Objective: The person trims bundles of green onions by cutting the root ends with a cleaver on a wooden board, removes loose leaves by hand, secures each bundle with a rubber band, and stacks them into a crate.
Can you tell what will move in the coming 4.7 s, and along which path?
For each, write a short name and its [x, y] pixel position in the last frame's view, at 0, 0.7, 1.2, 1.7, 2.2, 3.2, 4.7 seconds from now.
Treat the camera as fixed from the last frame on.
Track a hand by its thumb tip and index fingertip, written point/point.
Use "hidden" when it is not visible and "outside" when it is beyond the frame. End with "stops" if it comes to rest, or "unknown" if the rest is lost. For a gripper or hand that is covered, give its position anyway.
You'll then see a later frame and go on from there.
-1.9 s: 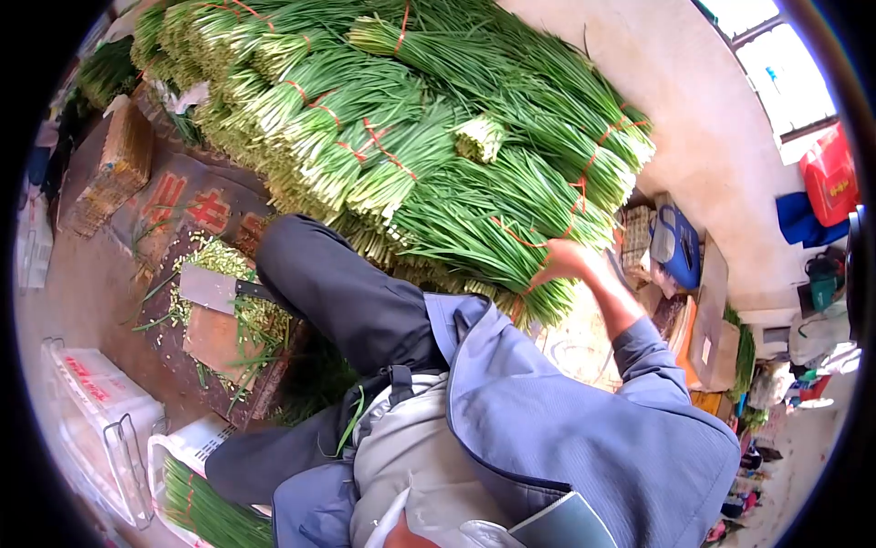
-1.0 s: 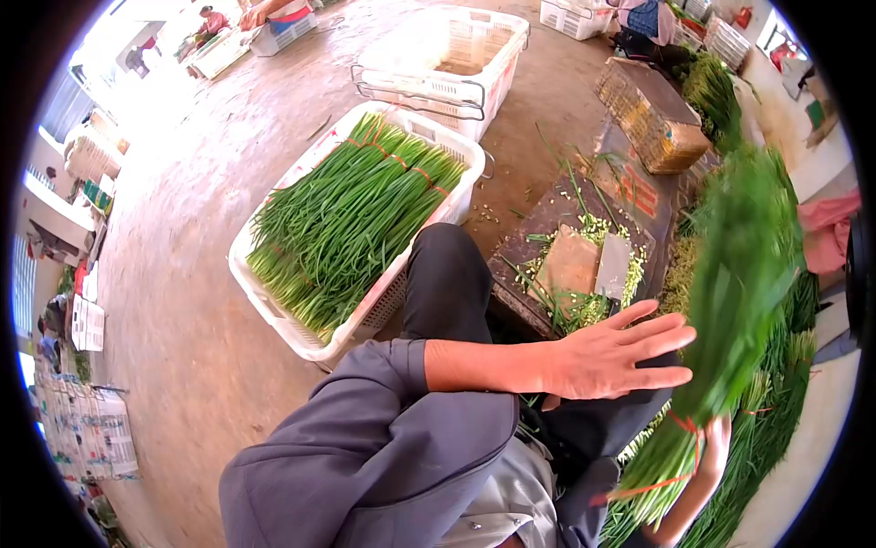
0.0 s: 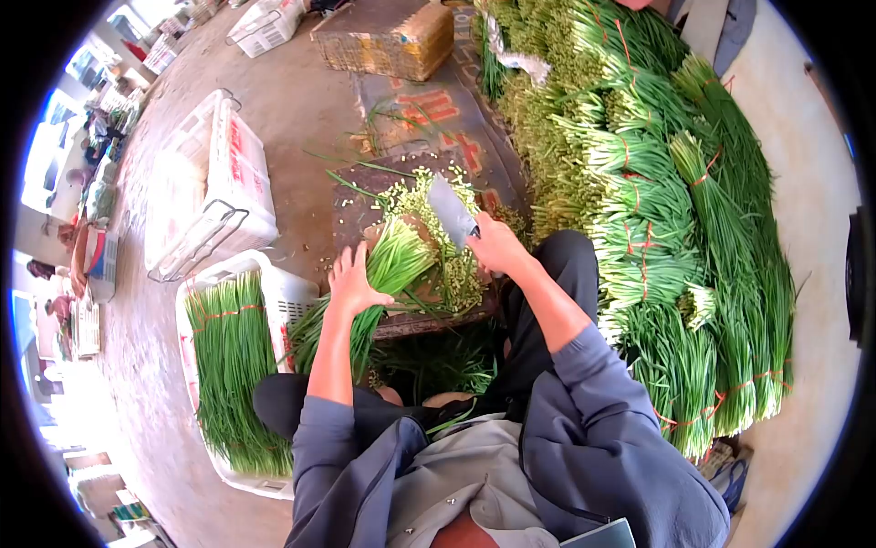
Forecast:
bundle of green onions with red tie: [365, 295] [353, 287] [353, 288] [344, 294] [338, 315] [367, 297] [355, 294]
steel cleaver with black handle: [457, 219] [439, 253] [426, 242] [418, 224] [414, 251] stops
left hand: [389, 302]/[362, 243] [421, 265]/[395, 234] [420, 261]/[397, 238] [422, 261]/[401, 230] [405, 287]/[393, 255] [366, 299]/[387, 291] [370, 300]/[362, 290]
right hand: [471, 241]/[479, 226] [471, 283]/[473, 278] [447, 266]/[447, 261] [436, 252]/[441, 246] [412, 290]/[398, 227] [419, 353]/[435, 327] [417, 341]/[418, 334]

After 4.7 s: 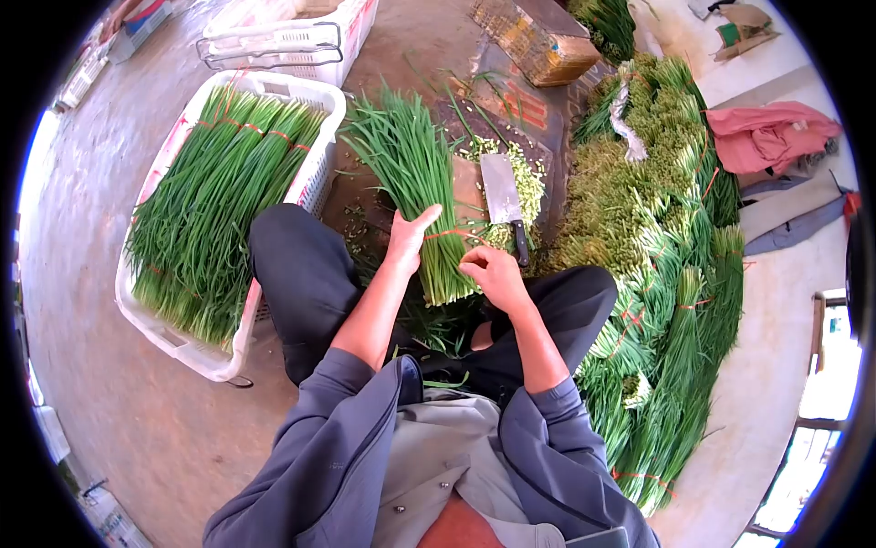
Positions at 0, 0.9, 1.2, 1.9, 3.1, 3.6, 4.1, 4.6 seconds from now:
left hand: [437, 209]/[427, 196] [452, 231]/[417, 192] [451, 232]/[421, 194] [450, 225]/[411, 199] [440, 217]/[419, 193] [431, 209]/[412, 191] stops
right hand: [464, 270]/[465, 265] [482, 282]/[482, 277] [483, 330]/[480, 329] [462, 284]/[464, 290] [468, 366]/[474, 376] [455, 311]/[472, 318] [451, 436]/[454, 421] [467, 274]/[474, 282]

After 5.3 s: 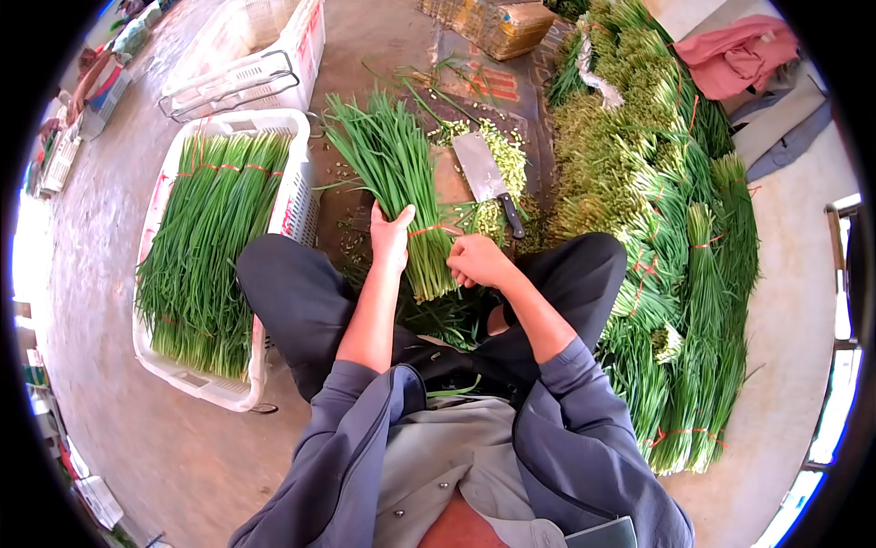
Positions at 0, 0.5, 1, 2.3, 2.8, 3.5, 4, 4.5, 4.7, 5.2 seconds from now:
bundle of green onions with red tie: [405, 195] [405, 194] [405, 194] [418, 189] [420, 189] [423, 188] [423, 192] stops
left hand: [412, 206]/[393, 191] [412, 206]/[393, 190] [413, 207]/[393, 192] [435, 236]/[406, 199] [438, 234]/[411, 198] [437, 235]/[416, 201] [439, 233]/[417, 203] [436, 232]/[414, 200] [430, 224]/[414, 200] [425, 211]/[411, 192]
right hand: [449, 261]/[453, 265] [441, 271]/[447, 275] [433, 245]/[435, 232] [424, 175]/[433, 164] [442, 175]/[441, 169] [446, 133]/[440, 122] [433, 169]/[431, 169] [450, 169]/[450, 167] [451, 222]/[459, 195] [425, 214]/[433, 185]

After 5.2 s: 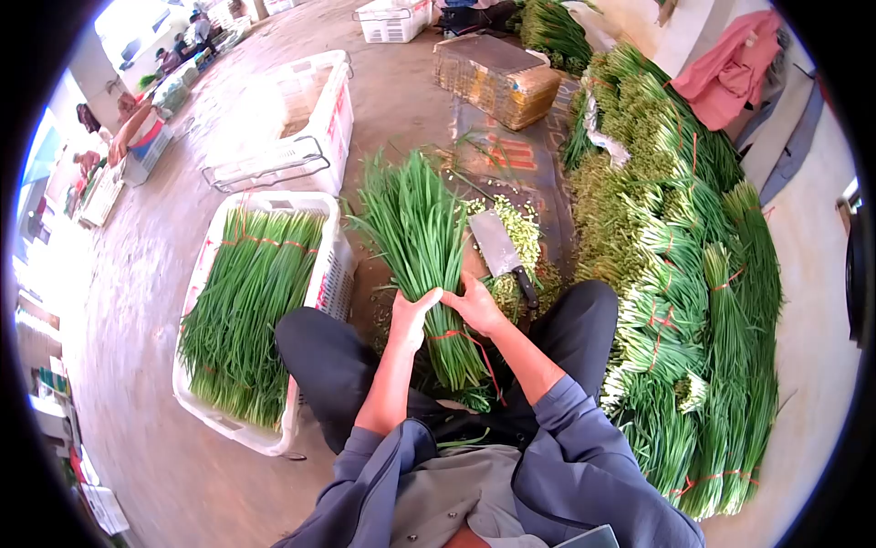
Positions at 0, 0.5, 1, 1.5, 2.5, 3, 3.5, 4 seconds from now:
bundle of green onions with red tie: [430, 271] [438, 270] [441, 270] [445, 270] [453, 270] [466, 277] [474, 282] [482, 291]
left hand: [436, 290]/[426, 272] [451, 302]/[431, 278] [456, 307]/[432, 280] [456, 310]/[431, 282] [463, 314]/[439, 285] [465, 320]/[435, 286] [467, 324]/[443, 289] [466, 326]/[447, 288]
right hand: [437, 292]/[445, 265] [451, 245]/[446, 240] [449, 250]/[448, 236] [461, 260]/[462, 245] [470, 238]/[470, 235] [436, 215]/[441, 213] [471, 190]/[471, 193] [465, 175]/[482, 187]

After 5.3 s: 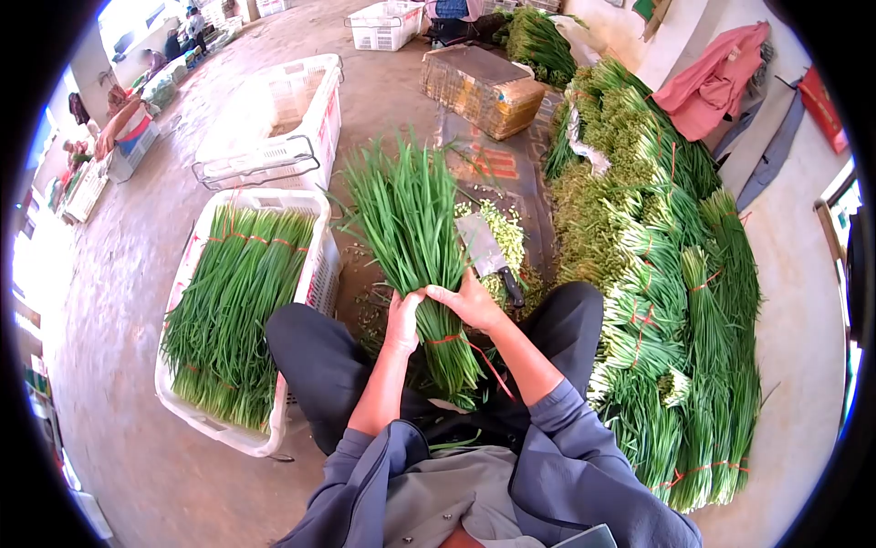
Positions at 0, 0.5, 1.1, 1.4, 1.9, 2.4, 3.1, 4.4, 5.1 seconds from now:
bundle of green onions with red tie: [426, 269] [442, 270] [457, 267] [460, 268] [444, 273] [412, 282] [410, 284] [387, 279] [391, 275]
left hand: [419, 291]/[421, 274] [432, 298]/[431, 278] [437, 310]/[440, 287] [438, 315]/[444, 291] [425, 296]/[436, 281] [378, 275]/[414, 262] [403, 280]/[405, 270] [388, 279]/[378, 267] [394, 280]/[390, 264]
right hand: [429, 287]/[456, 248] [477, 239]/[476, 226] [541, 179]/[536, 178] [531, 172]/[531, 180] [553, 210]/[563, 198] [428, 318]/[427, 301] [472, 289]/[467, 290] [458, 316]/[457, 322] [474, 289]/[476, 290]

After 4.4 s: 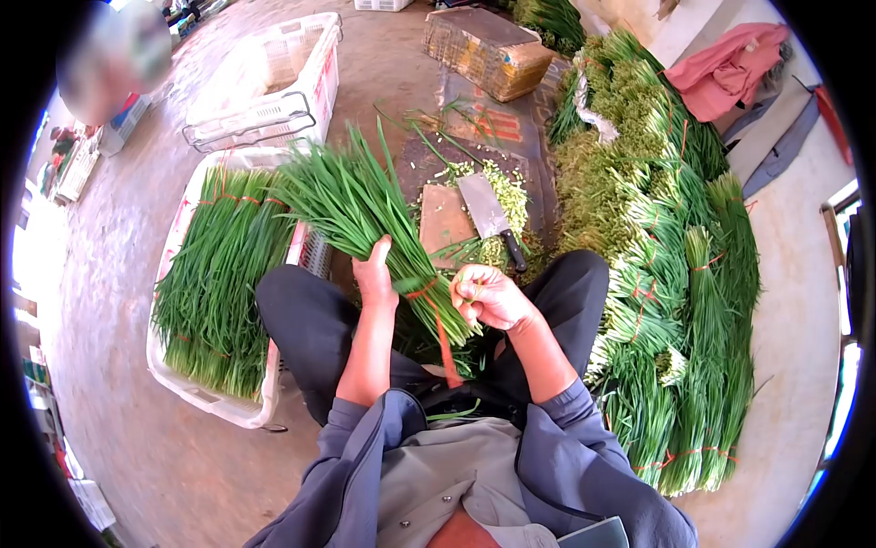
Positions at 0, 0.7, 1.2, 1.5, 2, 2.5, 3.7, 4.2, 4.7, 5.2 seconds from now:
bundle of green onions with red tie: [385, 238] [389, 234] [414, 232] [414, 226] [419, 226] [434, 225] [446, 228] [453, 229] [457, 232] [459, 224]
left hand: [386, 239]/[375, 226] [393, 240]/[388, 223] [423, 249]/[408, 228] [429, 249]/[412, 230] [432, 256]/[407, 230] [443, 267]/[424, 238] [452, 275]/[433, 245] [455, 277]/[436, 248] [457, 278]/[437, 251] [453, 274]/[432, 243]
right hand: [461, 280]/[460, 286] [477, 252]/[478, 253] [409, 232]/[416, 234] [441, 223]/[436, 231] [395, 231]/[392, 229] [459, 150]/[451, 139] [458, 100]/[460, 97] [497, 83]/[508, 95] [520, 75]/[517, 85] [517, 81]/[511, 88]

